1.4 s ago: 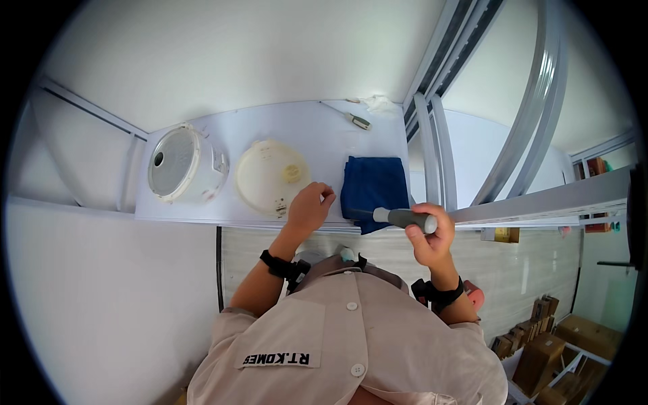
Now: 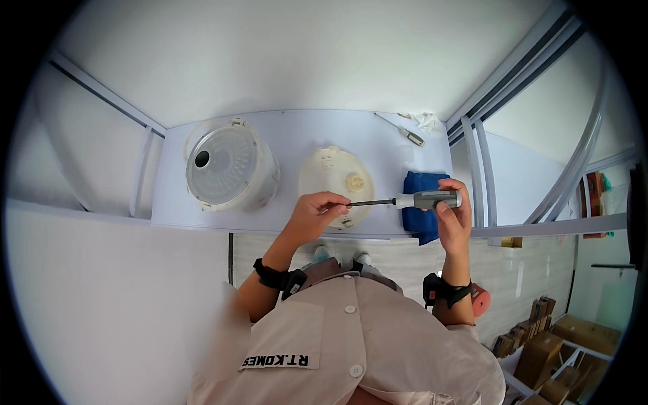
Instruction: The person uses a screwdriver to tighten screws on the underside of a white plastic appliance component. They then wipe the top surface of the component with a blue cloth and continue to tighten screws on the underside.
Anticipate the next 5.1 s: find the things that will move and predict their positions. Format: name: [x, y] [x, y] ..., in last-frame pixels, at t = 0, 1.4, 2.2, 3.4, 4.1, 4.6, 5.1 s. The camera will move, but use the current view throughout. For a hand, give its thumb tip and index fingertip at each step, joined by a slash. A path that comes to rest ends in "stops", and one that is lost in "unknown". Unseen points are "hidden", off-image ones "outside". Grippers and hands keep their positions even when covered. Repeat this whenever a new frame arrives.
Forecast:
large screwdriver with gray and white handle: [415, 200] [381, 209] [381, 210] [382, 210] [384, 212] [381, 205] [382, 206]
left hand: [343, 208]/[347, 204] [339, 233]/[356, 208] [340, 232]/[355, 211] [344, 228]/[357, 210] stops
right hand: [439, 203]/[441, 184] [382, 216]/[397, 195] [380, 214]/[399, 198] [384, 205]/[401, 191] [400, 215]/[408, 201] [393, 200]/[406, 183] [386, 208]/[396, 190]

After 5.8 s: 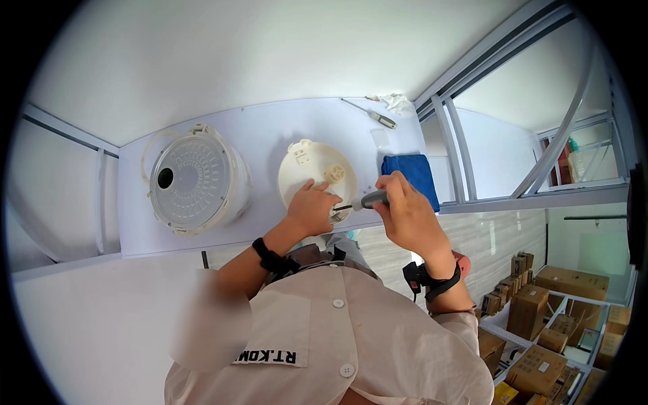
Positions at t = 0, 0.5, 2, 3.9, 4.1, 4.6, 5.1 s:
large screwdriver with gray and white handle: [369, 200] [368, 201] [399, 195] [454, 189] [449, 191] [431, 194] [420, 192]
left hand: [328, 224]/[338, 205] [327, 223]/[339, 204] [323, 221]/[334, 196] [369, 193]/[369, 190] [366, 195]/[366, 192] [360, 198]/[362, 194] [347, 198]/[351, 194]
right hand: [373, 205]/[380, 186] [373, 206]/[379, 188] [409, 188]/[415, 182] [475, 189]/[473, 181] [470, 188]/[469, 180] [457, 189]/[455, 183] [446, 187]/[445, 181]

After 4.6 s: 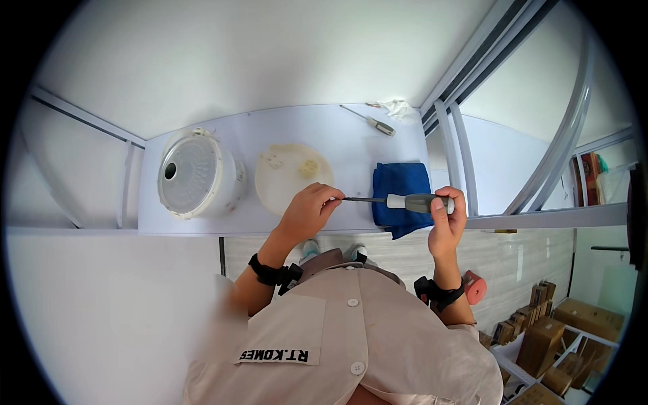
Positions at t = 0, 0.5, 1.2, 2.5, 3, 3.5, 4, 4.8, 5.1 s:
large screwdriver with gray and white handle: [407, 202] [394, 200] [374, 199] [336, 194] [323, 186] [331, 193] [329, 199] [327, 204] [332, 209]
round cream plastic lid: [293, 178] [293, 178] [293, 178] [296, 178] [302, 179] [306, 181] [307, 182] stops
left hand: [338, 202]/[339, 199] [324, 201]/[327, 197] [317, 207]/[324, 197] [311, 221]/[316, 191] [314, 222]/[322, 194] [318, 224]/[325, 200] [318, 225]/[324, 203] [315, 230]/[320, 211] [315, 229]/[320, 211]
right hand: [435, 199]/[437, 192] [423, 196]/[425, 190] [390, 198]/[396, 188] [336, 198]/[353, 186] [319, 190]/[330, 164] [331, 194]/[342, 172] [333, 197]/[339, 175] [335, 199]/[341, 177] [345, 202]/[352, 180]

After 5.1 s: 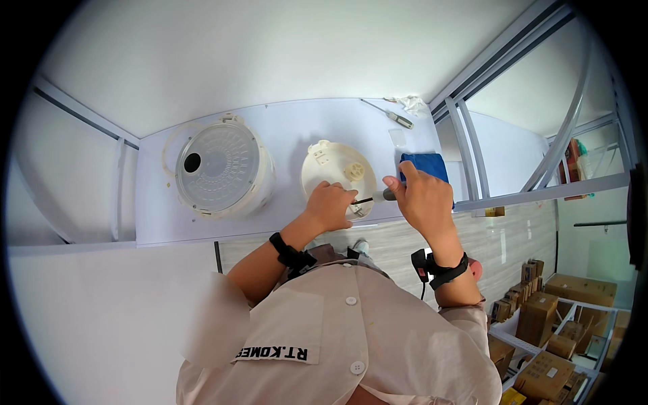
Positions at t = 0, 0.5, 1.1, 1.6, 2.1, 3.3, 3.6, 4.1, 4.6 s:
large screwdriver with gray and white handle: [383, 196] [381, 193] [386, 195] [385, 195] [383, 195] [432, 190] [442, 189] [454, 186] [464, 194]
right hand: [394, 189]/[402, 168] [391, 185]/[397, 165] [390, 189]/[400, 171] [395, 198]/[400, 186] [383, 200]/[391, 186] [440, 190]/[447, 180] [449, 189]/[455, 179] [461, 188]/[465, 177] [465, 198]/[469, 186]

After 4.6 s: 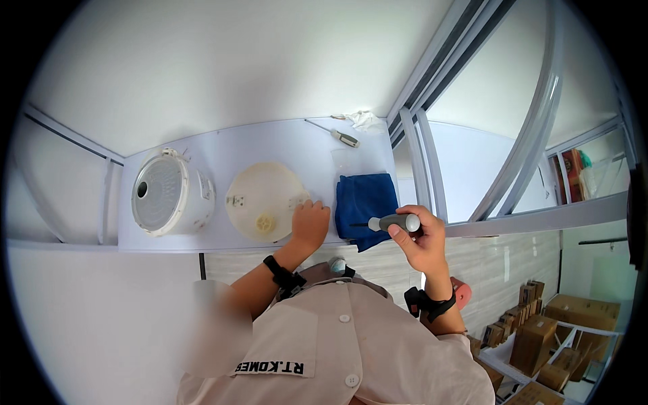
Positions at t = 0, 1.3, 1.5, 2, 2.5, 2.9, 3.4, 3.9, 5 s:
large screwdriver with gray and white handle: [387, 223] [356, 209] [348, 211] [323, 219] [312, 221] [317, 220] [307, 226] [307, 220] [302, 213]
left hand: [321, 217]/[322, 218] [307, 218]/[307, 215] [302, 220]/[301, 216] [285, 222]/[286, 215] [278, 227]/[280, 221] [291, 221]/[293, 215] [293, 209]/[293, 201] [294, 207]/[293, 201] [297, 211]/[298, 199]
right hand: [388, 228]/[396, 213] [369, 209]/[376, 193] [362, 211]/[369, 195] [338, 220]/[347, 203] [328, 222]/[341, 201] [320, 228]/[337, 209] [308, 236]/[320, 222] [307, 233]/[317, 216] [308, 222]/[314, 202]

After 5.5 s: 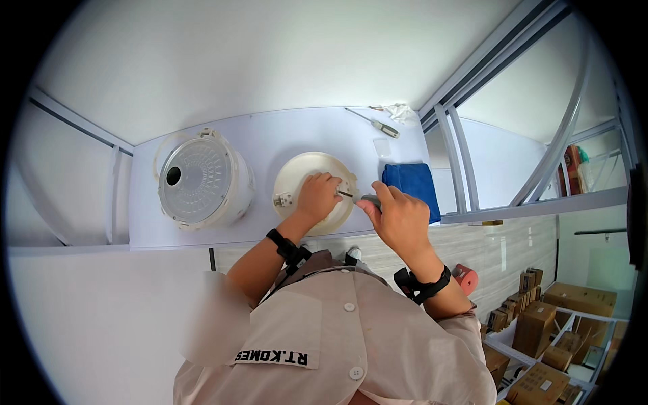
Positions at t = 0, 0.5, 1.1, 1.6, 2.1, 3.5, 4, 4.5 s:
right hand: [372, 206]/[377, 186] [374, 207]/[382, 186] [364, 204]/[373, 185] [366, 210]/[373, 191] [369, 209]/[380, 189] [369, 207]/[374, 189] [373, 197]/[379, 199] [366, 210]/[376, 200]

